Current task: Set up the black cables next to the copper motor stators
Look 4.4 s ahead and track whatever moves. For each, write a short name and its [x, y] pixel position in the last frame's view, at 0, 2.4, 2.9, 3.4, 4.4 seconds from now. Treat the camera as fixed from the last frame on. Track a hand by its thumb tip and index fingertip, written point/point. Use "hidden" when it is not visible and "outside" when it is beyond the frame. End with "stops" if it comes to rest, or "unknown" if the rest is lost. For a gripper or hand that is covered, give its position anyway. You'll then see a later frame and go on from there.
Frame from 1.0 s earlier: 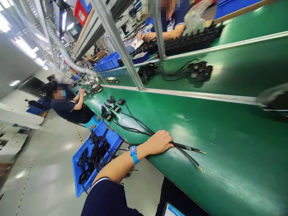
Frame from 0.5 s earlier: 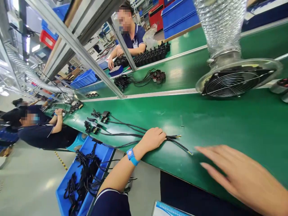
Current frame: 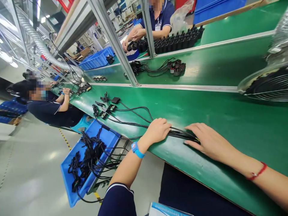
bundle of black cables with control boxes: [139, 122] [148, 107] [189, 126] [203, 133] [222, 119]
left hand: [170, 128]/[169, 128] [106, 117]/[109, 118] [124, 102]/[123, 100] [224, 32]/[232, 14] outside/[267, 160]

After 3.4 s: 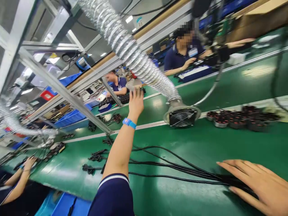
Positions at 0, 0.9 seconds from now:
bundle of black cables with control boxes: [164, 165] [158, 152]
left hand: [141, 103]/[142, 95] [200, 163]/[197, 174]
right hand: [230, 183]/[217, 166] outside/[274, 178]

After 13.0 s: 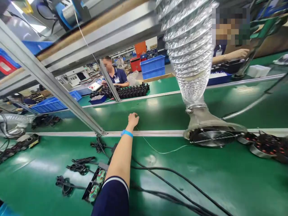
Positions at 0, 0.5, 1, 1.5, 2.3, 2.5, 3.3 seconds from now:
left hand: [139, 116]/[136, 114] [137, 103]/[133, 102] [131, 108]/[130, 110] outside [251, 204]/[252, 206] [249, 203]/[252, 206] [252, 206]/[254, 212]

